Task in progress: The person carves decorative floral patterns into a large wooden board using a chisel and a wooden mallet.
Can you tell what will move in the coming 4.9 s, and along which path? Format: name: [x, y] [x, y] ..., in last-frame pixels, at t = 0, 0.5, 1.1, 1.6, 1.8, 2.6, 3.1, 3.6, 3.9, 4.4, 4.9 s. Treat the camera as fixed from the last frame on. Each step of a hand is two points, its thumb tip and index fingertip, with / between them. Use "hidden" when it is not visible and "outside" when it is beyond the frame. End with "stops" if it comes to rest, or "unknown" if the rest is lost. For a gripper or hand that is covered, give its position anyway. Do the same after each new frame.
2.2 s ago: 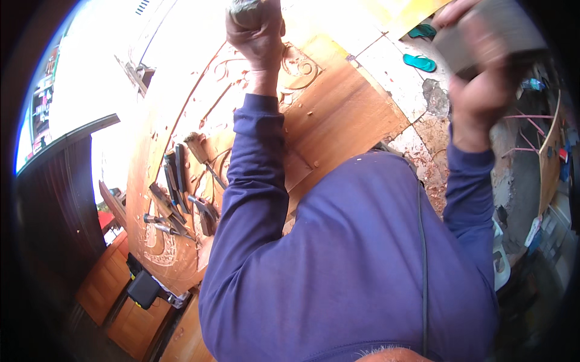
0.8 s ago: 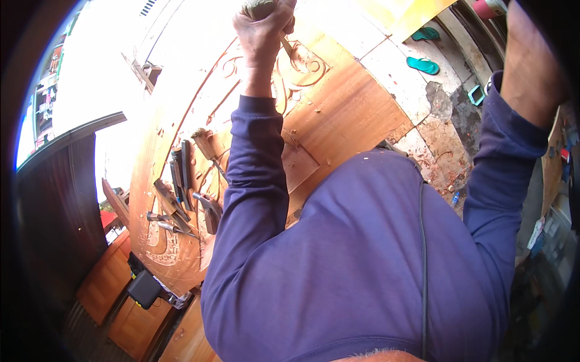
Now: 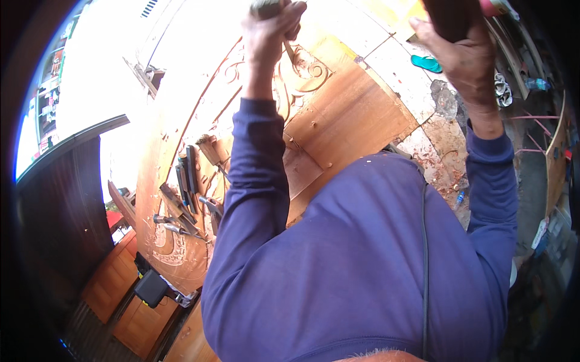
dark wooden block mallet: [450, 14] [436, 11] [416, 9] [279, 14] [296, 10] [280, 23] outside outside [291, 7] [356, 84] [325, 134]
wide chisel with thick wooden handle: [276, 25] [270, 41] [274, 37] [278, 52] [277, 52] [273, 55] [273, 43] [271, 52] [270, 49] [340, 158] [270, 178]
left hand: outside/[295, 2] [289, 19]/[282, 22] [296, 21]/[283, 20] [288, 27]/[281, 27] [297, 27]/[298, 20] [292, 33]/[282, 33] [307, 30]/[293, 34] [304, 37]/[292, 40] [302, 34]/[290, 38] [377, 162]/[372, 130] [292, 159]/[264, 154]

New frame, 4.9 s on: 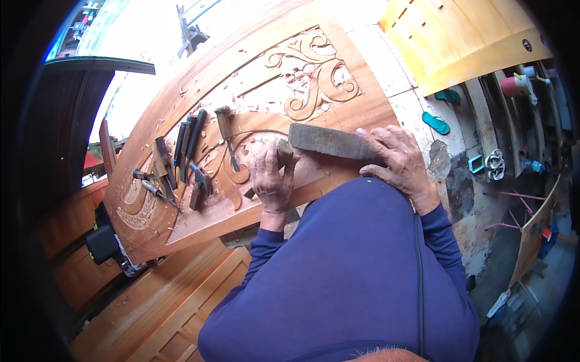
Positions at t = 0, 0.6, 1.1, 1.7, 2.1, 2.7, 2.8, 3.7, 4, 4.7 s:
dark wooden block mallet: [337, 144] [345, 146] [345, 146] [345, 146] [345, 146] [345, 146] [345, 146] [345, 146] [335, 142] [437, 143]
wide chisel with thick wooden handle: [272, 167] [256, 161] [260, 158] [260, 156] [257, 156] [258, 155] [258, 156] [213, 145] [213, 138] [213, 138]
flat chisel with black and teal handle: [187, 142] [187, 142] [187, 142] [187, 142] [187, 142] [187, 142] [187, 142] [187, 142] [178, 141] [155, 139]
left hand: [297, 158]/[275, 143] [275, 146]/[252, 131] [276, 151]/[256, 136] [274, 150]/[256, 133] [269, 145]/[248, 133] [267, 142]/[246, 132] [267, 142]/[246, 132] [224, 121]/[203, 117] [196, 128]/[189, 124] [151, 134]/[143, 123]
right hand: [368, 168]/[364, 131] [414, 234]/[430, 214] [426, 243]/[432, 227] [448, 217]/[451, 201] [457, 206]/[458, 191] [457, 204]/[457, 189] [457, 203]/[457, 189] [468, 161]/[474, 137] [365, 164]/[351, 126] [423, 158]/[438, 141]

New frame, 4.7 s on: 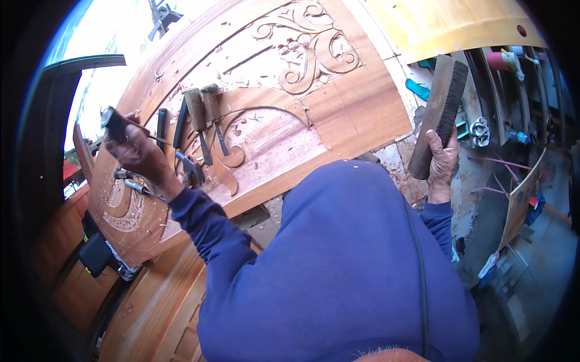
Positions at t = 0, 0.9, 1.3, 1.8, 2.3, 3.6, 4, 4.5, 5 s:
dark wooden block mallet: [439, 116] [429, 116] [499, 85] outside hidden [305, 21] [450, 24] [325, 25] [464, 133]
flat chisel with black and teal handle: [136, 133] [262, 38] [284, 29] [296, 26] [286, 34] [294, 57] [285, 44] [285, 62] [393, 102]
left hand: [130, 128]/[119, 118] [250, 15]/[255, 31] [281, 4]/[281, 22] [305, 4]/[306, 20] [293, 6]/[292, 26] [292, 21]/[292, 39] [295, 15]/[294, 35] [295, 38]/[288, 56] [422, 124]/[413, 102]
right hand: [426, 130]/[438, 113] [415, 137]/[429, 115] [471, 88]/[503, 50] [405, 26]/outside unknown

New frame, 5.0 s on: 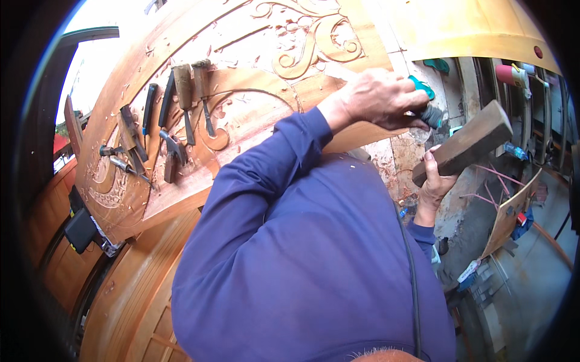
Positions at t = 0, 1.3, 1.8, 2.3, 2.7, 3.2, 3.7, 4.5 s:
dark wooden block mallet: [464, 144] [480, 123] [439, 95] [466, 111] [470, 116] [476, 93] [446, 88] [465, 121]
flat chisel with black and teal handle: [394, 100] [379, 71] [376, 69] [387, 89] [382, 62] [378, 66] [376, 68] [384, 90]
left hand: [422, 127]/[416, 103] [418, 95]/[405, 77] [413, 97]/[401, 72] [421, 104]/[416, 86] [426, 82]/[408, 63] [417, 87]/[405, 60] [413, 93]/[404, 64] [414, 118]/[403, 92]
right hand: [432, 154]/[445, 147] [442, 127]/[455, 122] [409, 128]/[443, 113] [422, 127]/[451, 120] [432, 130]/[456, 123] [429, 119]/[447, 109] [417, 123]/[448, 108] [423, 140]/[457, 132]

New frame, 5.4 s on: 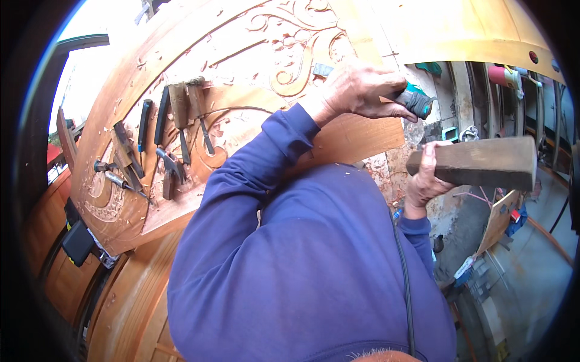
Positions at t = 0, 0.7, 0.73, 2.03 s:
dark wooden block mallet: [475, 163] [442, 112] [450, 117] [459, 120]
left hand: [406, 121]/[395, 91] [401, 106]/[394, 81] [402, 114]/[396, 88] [413, 121]/[402, 100]
right hand: [424, 147]/[442, 139] [406, 136]/[451, 122] [407, 139]/[450, 127] [414, 144]/[445, 134]

